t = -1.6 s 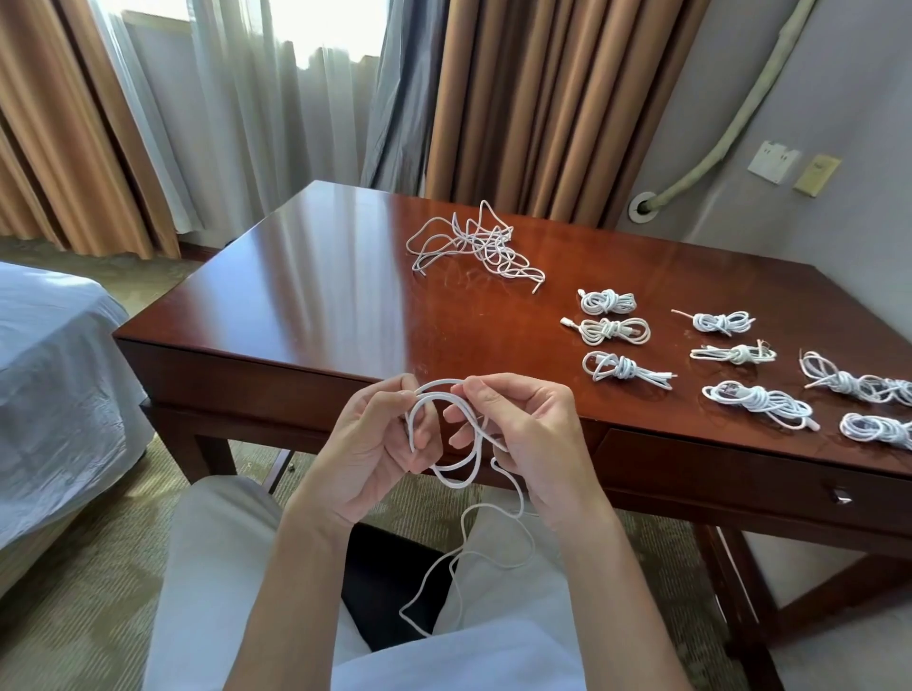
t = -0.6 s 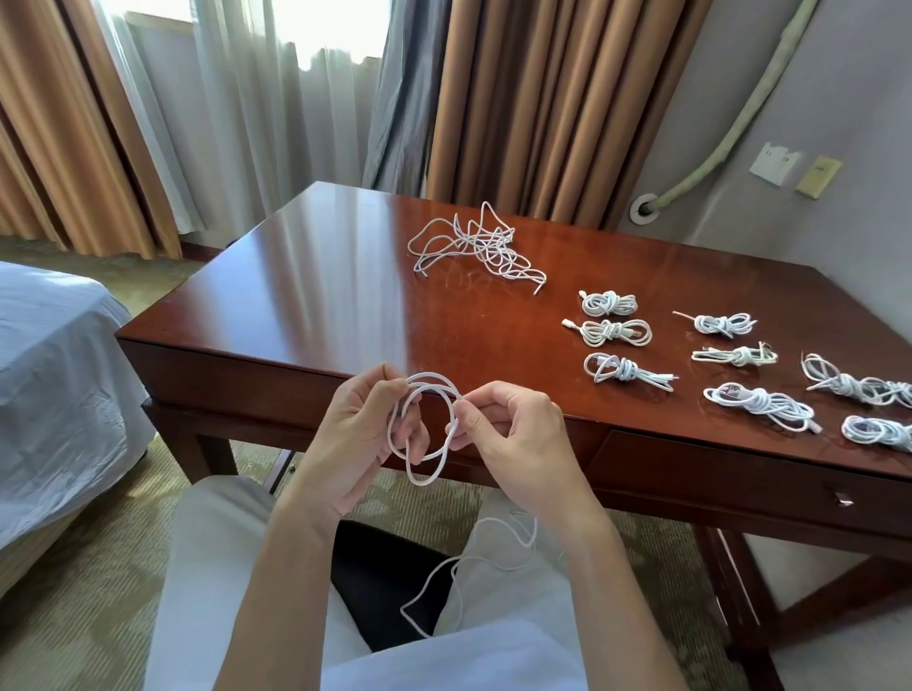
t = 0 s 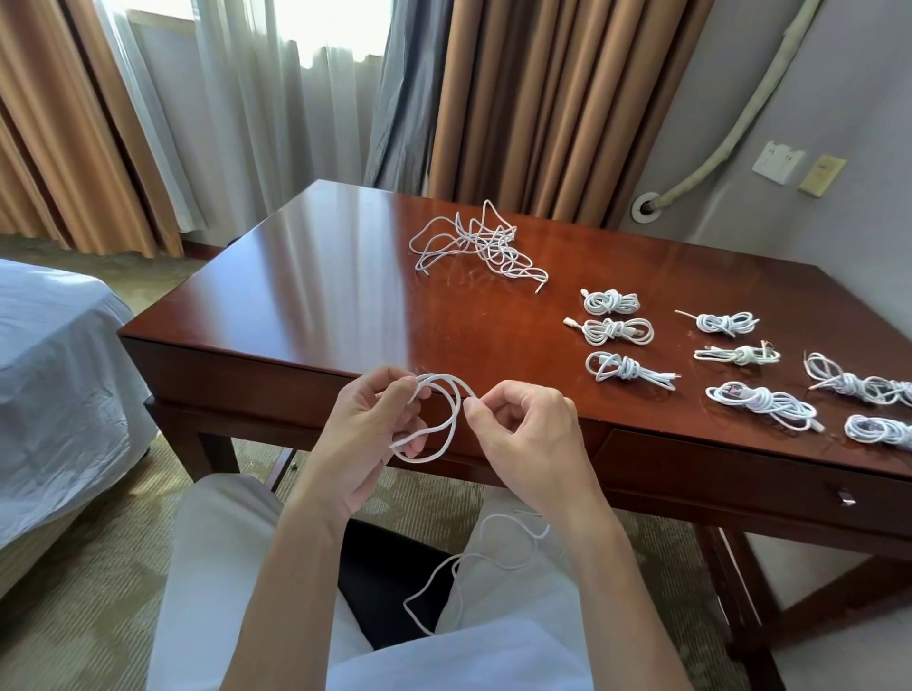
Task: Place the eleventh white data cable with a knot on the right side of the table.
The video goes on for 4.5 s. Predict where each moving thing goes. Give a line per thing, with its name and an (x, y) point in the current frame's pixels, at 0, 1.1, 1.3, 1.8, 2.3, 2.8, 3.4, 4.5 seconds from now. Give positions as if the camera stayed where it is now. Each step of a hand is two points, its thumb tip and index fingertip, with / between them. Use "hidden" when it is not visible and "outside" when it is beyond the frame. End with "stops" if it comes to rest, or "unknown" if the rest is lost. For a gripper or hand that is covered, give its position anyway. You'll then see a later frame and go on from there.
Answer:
white data cable: (430, 420) (446, 434) (440, 439) (444, 421) (429, 411) (432, 431) (446, 422) (474, 438)
left hand: (415, 382)/(427, 400) (429, 396)/(435, 418) (428, 402)/(433, 433) (416, 364)/(423, 409) (406, 364)/(412, 403) (424, 379)/(424, 423) (432, 363)/(441, 415) (471, 385)/(470, 429)
right hand: (467, 394)/(473, 425) (457, 381)/(443, 415) (446, 386)/(440, 425) (454, 384)/(440, 420) (436, 386)/(427, 431) (437, 400)/(439, 442) (471, 383)/(447, 394) (486, 401)/(470, 405)

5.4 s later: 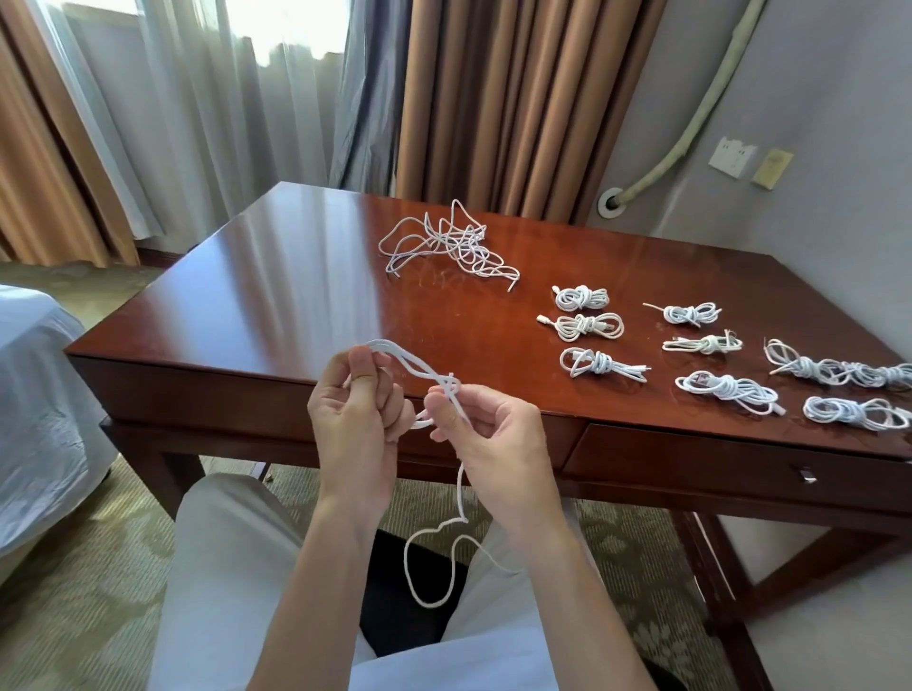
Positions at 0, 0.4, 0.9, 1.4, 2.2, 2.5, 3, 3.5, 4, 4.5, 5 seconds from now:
white data cable: (415, 390) (439, 421) (429, 425) (419, 464) (445, 468) (428, 415) (436, 427) (428, 451) (429, 458) (434, 431) (429, 440)
left hand: (367, 344)/(391, 369) (398, 372)/(409, 416) (418, 367)/(421, 406) (452, 404)/(431, 445) (440, 396)/(432, 451) (392, 362)/(403, 402) (420, 378)/(420, 429) (424, 391)/(415, 447) (428, 391)/(424, 441) (418, 362)/(410, 423) (415, 367)/(388, 428)
right hand: (432, 394)/(429, 399) (459, 402)/(447, 425) (463, 398)/(439, 436) (432, 421)/(423, 457) (436, 410)/(438, 454) (456, 393)/(473, 453) (471, 390)/(464, 444) (445, 401)/(454, 459) (443, 401)/(439, 450) (456, 394)/(449, 442) (445, 403)/(456, 460)

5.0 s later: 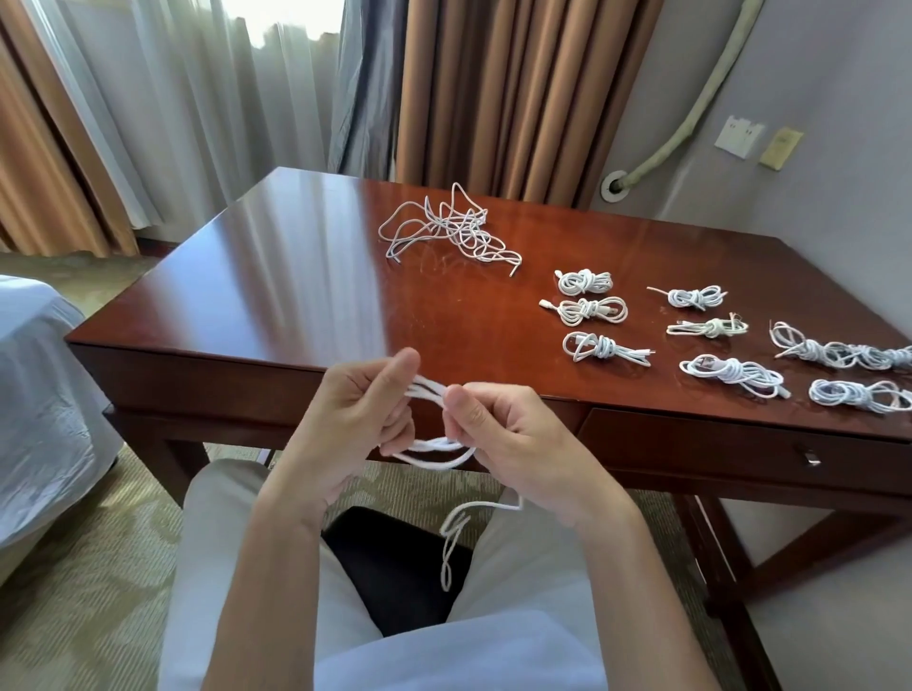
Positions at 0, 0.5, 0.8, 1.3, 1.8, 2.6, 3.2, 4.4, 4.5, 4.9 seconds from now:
white data cable: (430, 425) (423, 401) (417, 390) (420, 421) (423, 430) (409, 429) (407, 436) (394, 418) (390, 413) (399, 406)
left hand: (415, 351)/(389, 413) (377, 331)/(377, 390) (370, 328)/(379, 390) (420, 354)/(406, 418) (436, 364)/(413, 437) (413, 339)/(393, 414) (430, 375)/(406, 431) (421, 383)/(421, 374) (411, 375)/(414, 372) (412, 354)/(412, 356)
right hand: (446, 387)/(458, 444) (441, 385)/(433, 395) (450, 384)/(434, 392) (452, 408)/(435, 404) (435, 397)/(423, 430) (437, 377)/(411, 420) (430, 396)/(405, 441) (442, 363)/(419, 388) (444, 361)/(416, 381) (441, 374)/(412, 418)

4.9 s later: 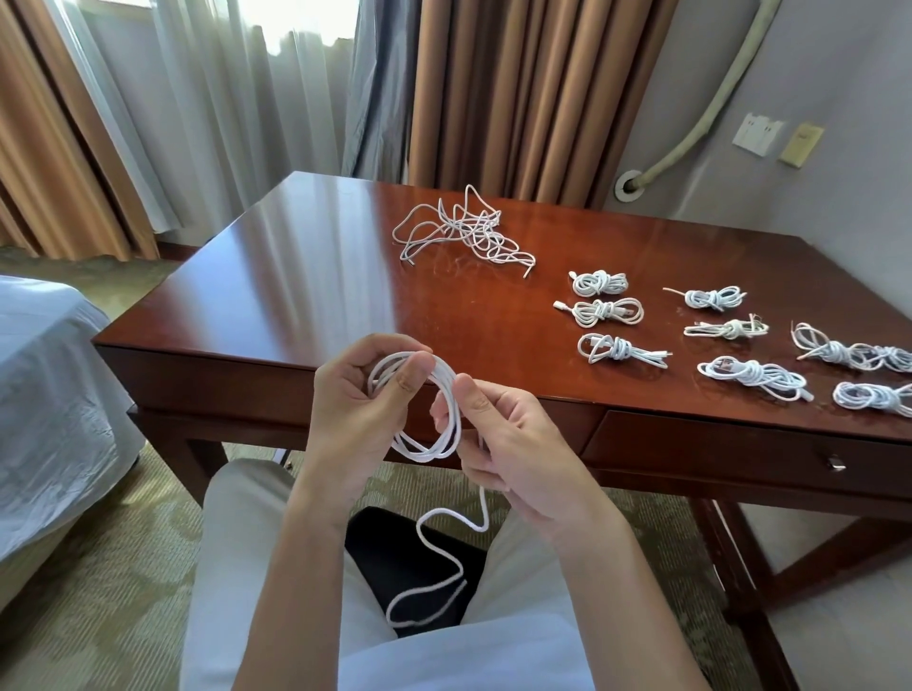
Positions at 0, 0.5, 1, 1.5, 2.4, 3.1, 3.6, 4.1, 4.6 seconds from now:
white data cable: (416, 407) (443, 453) (433, 431) (419, 415) (455, 418) (442, 418) (436, 447) (442, 415) (441, 414)
left hand: (430, 356)/(429, 357) (458, 368)/(448, 432) (445, 342)/(392, 414) (375, 327)/(365, 412) (446, 352)/(416, 421) (418, 342)/(387, 408) (440, 349)/(422, 422) (417, 350)/(388, 413) (407, 350)/(396, 400)
right hand: (458, 375)/(429, 419) (444, 403)/(441, 446) (453, 386)/(426, 409) (425, 412)/(442, 449) (483, 373)/(451, 425) (463, 372)/(447, 424) (431, 385)/(430, 431) (456, 386)/(475, 444) (438, 405)/(454, 436)

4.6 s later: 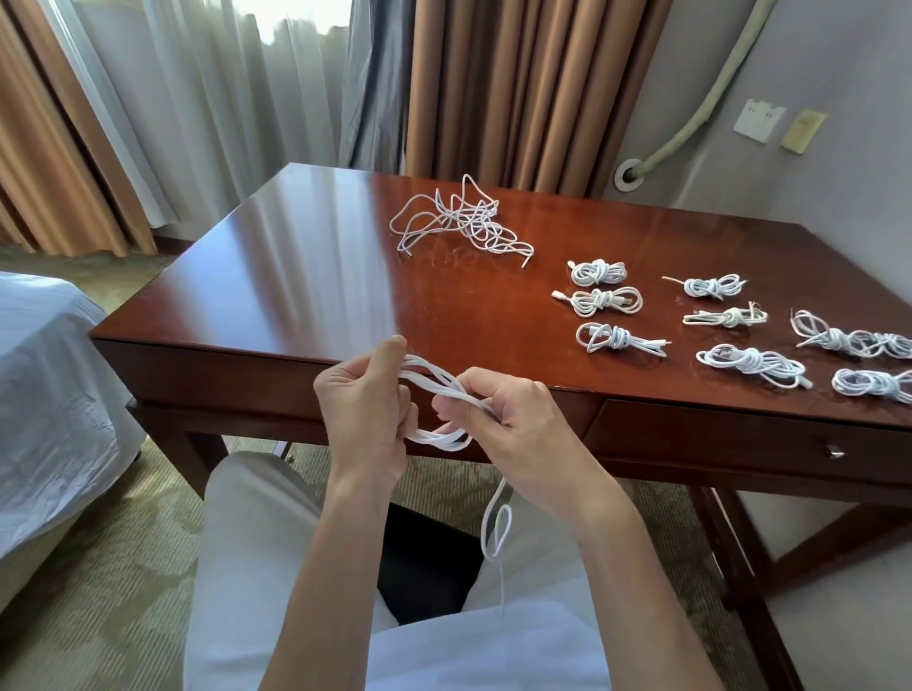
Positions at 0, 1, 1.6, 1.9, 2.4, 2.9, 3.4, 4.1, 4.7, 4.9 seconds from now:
white data cable: (439, 403) (441, 408) (449, 416) (448, 425) (412, 375) (408, 402) (452, 411) (471, 420) (473, 395) (489, 411)
left hand: (404, 340)/(393, 390) (430, 349)/(407, 397) (447, 345)/(434, 405) (432, 344)/(411, 426) (349, 319)/(392, 386) (408, 347)/(376, 414) (421, 335)/(436, 413) (484, 356)/(444, 418) (428, 338)/(438, 415) (473, 343)/(447, 418)
right hand: (435, 394)/(452, 425) (417, 462)/(433, 465) (449, 464)/(478, 447) (431, 462)/(448, 464) (415, 372)/(417, 399) (389, 422)/(409, 429) (457, 400)/(442, 398) (469, 411)/(471, 420) (472, 427)/(460, 440) (476, 439)/(487, 463)

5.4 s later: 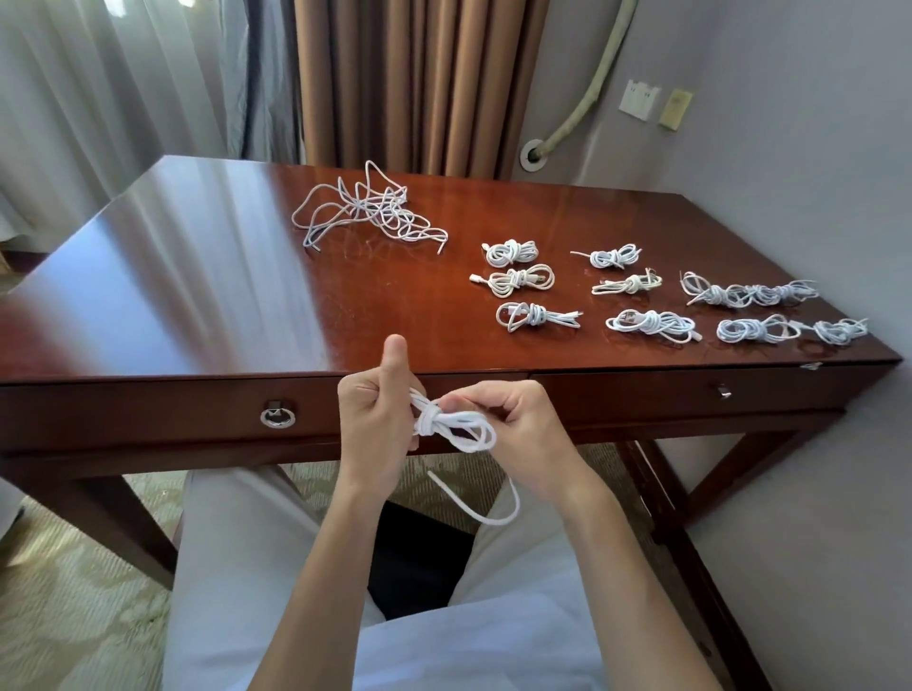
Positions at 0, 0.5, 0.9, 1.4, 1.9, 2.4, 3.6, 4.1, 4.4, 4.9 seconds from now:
white data cable: (439, 422) (366, 394) (376, 433) (379, 408) (377, 420) (402, 435) (375, 417) (409, 409) (416, 403) (397, 395)
left hand: (398, 340)/(424, 420) (292, 351)/(337, 432) (375, 360)/(336, 430) (309, 340)/(363, 416) (349, 354)/(331, 430) (356, 353)/(369, 434) (332, 348)/(364, 397) (422, 421)/(421, 389) (423, 396)/(431, 380) (394, 370)/(406, 376)
right hand: (439, 407)/(430, 405) (366, 448)/(378, 479) (370, 413)/(386, 419) (392, 428)/(380, 440) (374, 458)/(388, 484) (414, 411)/(402, 415) (360, 435)/(362, 440) (420, 369)/(417, 405) (422, 370)/(433, 381) (433, 368)/(411, 383)

